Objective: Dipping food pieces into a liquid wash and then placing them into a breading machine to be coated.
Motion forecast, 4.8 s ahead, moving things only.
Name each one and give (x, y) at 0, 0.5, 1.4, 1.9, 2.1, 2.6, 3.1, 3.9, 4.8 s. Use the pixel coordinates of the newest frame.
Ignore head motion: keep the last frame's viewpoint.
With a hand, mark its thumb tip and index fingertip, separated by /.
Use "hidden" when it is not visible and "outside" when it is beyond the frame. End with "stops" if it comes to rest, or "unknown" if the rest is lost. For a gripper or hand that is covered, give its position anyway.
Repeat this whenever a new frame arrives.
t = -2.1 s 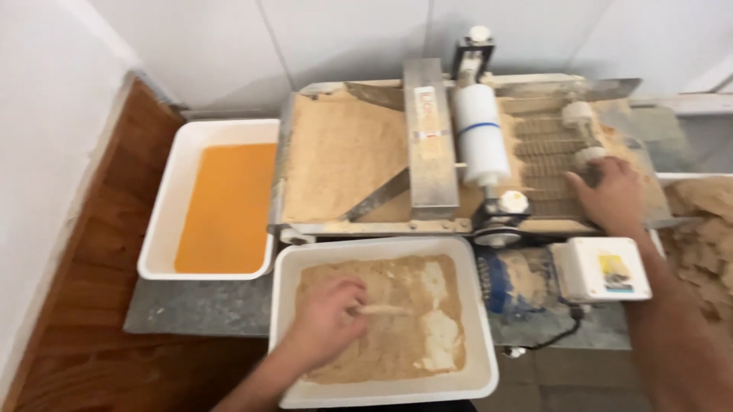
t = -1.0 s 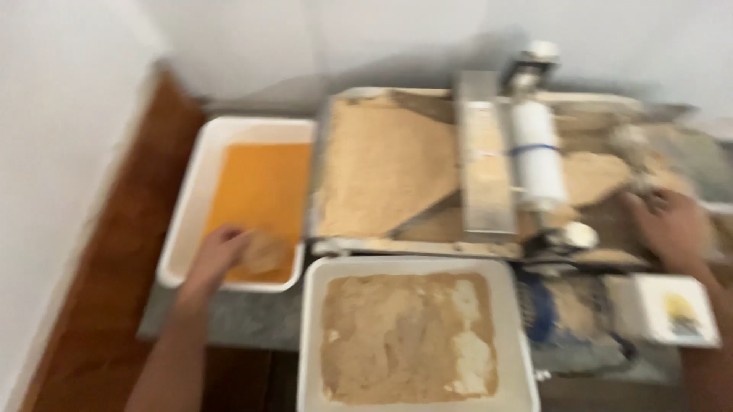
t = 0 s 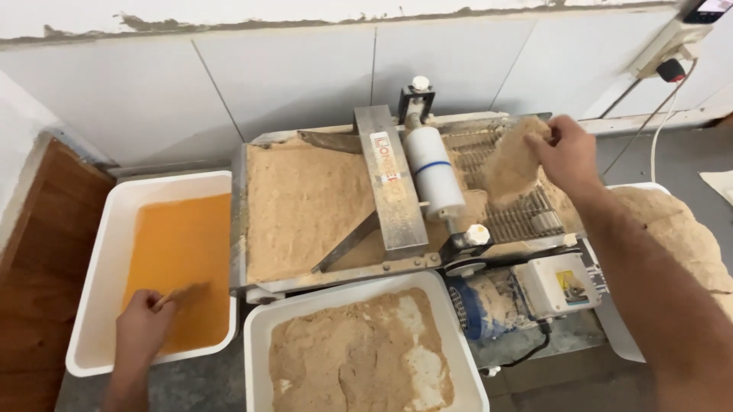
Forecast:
small oval cutlet: (186, 296) (155, 304) (155, 306) (161, 305) (157, 297) (153, 300) (180, 236) (497, 187) (497, 187)
large breaded cutlet: (514, 160) (368, 134) (339, 207) (339, 207) (339, 207) (339, 207) (339, 207) (339, 207) (502, 184)
left hand: (167, 305)/(161, 311) (171, 294)/(155, 310) (161, 308)/(151, 310) (150, 310)/(143, 308) (135, 300)/(131, 300) (127, 297)/(125, 295) (157, 231)/(151, 227) (237, 227)/(235, 219) (211, 297)/(198, 296)
right hand: (531, 136)/(538, 136) (369, 107)/(379, 106) (443, 144)/(455, 135) (519, 220)/(531, 207) (503, 208)/(523, 183) (499, 205)/(520, 181) (501, 204)/(526, 181) (507, 196)/(529, 187) (529, 166)/(535, 173)

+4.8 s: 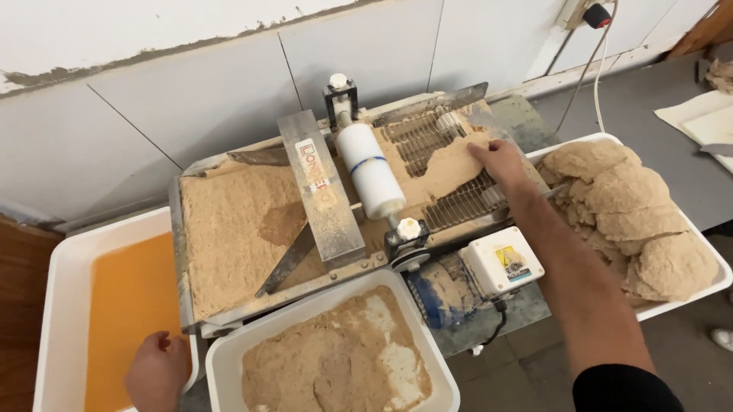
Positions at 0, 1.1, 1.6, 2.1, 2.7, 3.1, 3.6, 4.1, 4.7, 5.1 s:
small oval cutlet: (283, 223) (283, 223) (283, 223) (283, 223) (283, 223) (454, 164) (467, 156) (289, 165) (254, 238) (254, 238)
large breaded cutlet: (454, 165) (709, 216) (673, 252) (685, 263) stops
right hand: (469, 145)/(480, 149) outside (721, 232)/outside (630, 209)/(670, 192) (456, 161)/(477, 151) (458, 155)/(476, 158) (468, 137)/(481, 144) (293, 141)/(299, 140) (262, 198)/(266, 179) (461, 121)/(468, 115)

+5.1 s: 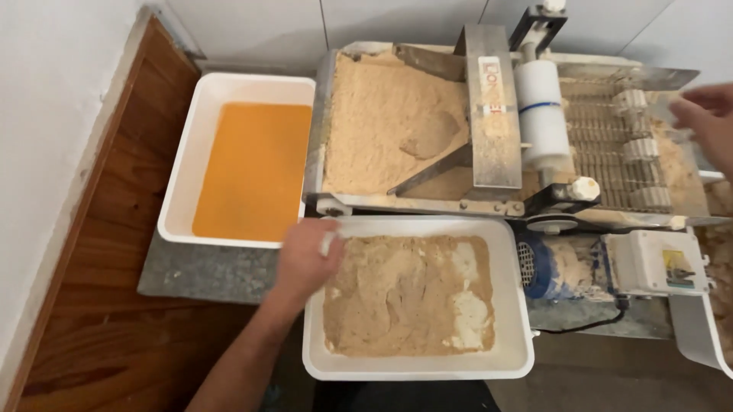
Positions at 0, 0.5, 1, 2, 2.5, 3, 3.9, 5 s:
small oval cutlet: (431, 135) (431, 135) (431, 135) (431, 135) (431, 135) (652, 143) (545, 74) (435, 133)
narrow tapered cutlet: hidden (402, 274) (423, 283) (268, 195) (265, 195) (224, 146) (250, 184) (242, 163)
left hand: (333, 236)/(336, 226) (408, 279)/(418, 264) (432, 291)/(434, 287) (275, 214)/(276, 208) (266, 192)/(261, 193) (227, 155)/(225, 155) (242, 180)/(240, 170) (225, 162)/(232, 156)
right hand: (668, 100)/(678, 96) (605, 165)/(635, 142) (617, 156)/(642, 146) (582, 138)/(585, 140) (628, 156)/(643, 166) (644, 143)/(664, 147) (565, 56)/(581, 47) (653, 151)/(676, 149)

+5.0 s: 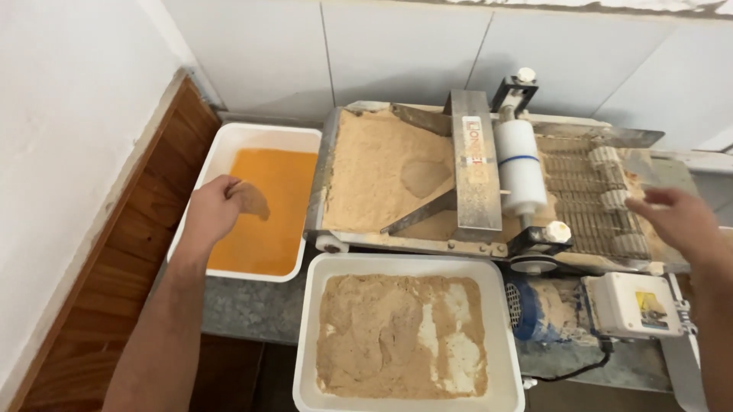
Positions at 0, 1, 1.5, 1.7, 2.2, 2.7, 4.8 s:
small oval cutlet: (425, 176) (425, 176) (425, 176) (425, 176) (425, 176) (601, 186) hidden
narrow tapered cutlet: (251, 199) (233, 179) (361, 168) (370, 177) (398, 182) stops
left hand: (237, 196)/(243, 191) (230, 175)/(239, 172) (340, 152)/(344, 145) (341, 160)/(340, 150) (310, 178)/(313, 167) (283, 239)/(280, 234) unknown
right hand: (623, 197)/(645, 196) (588, 212)/(617, 199) (600, 204)/(619, 204) (601, 204)/(619, 206) (603, 204)/(625, 200) (604, 190)/(621, 195) outside

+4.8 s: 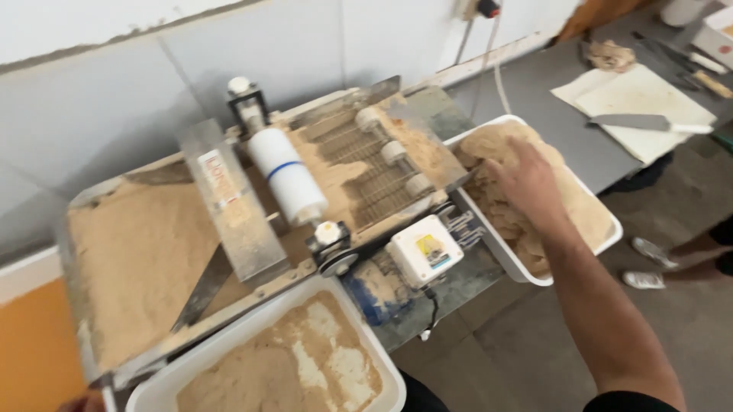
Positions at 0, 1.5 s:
narrow tapered cutlet: (341, 175) (327, 143)
right hand: (485, 163)/(507, 141) (334, 118)/(350, 115)

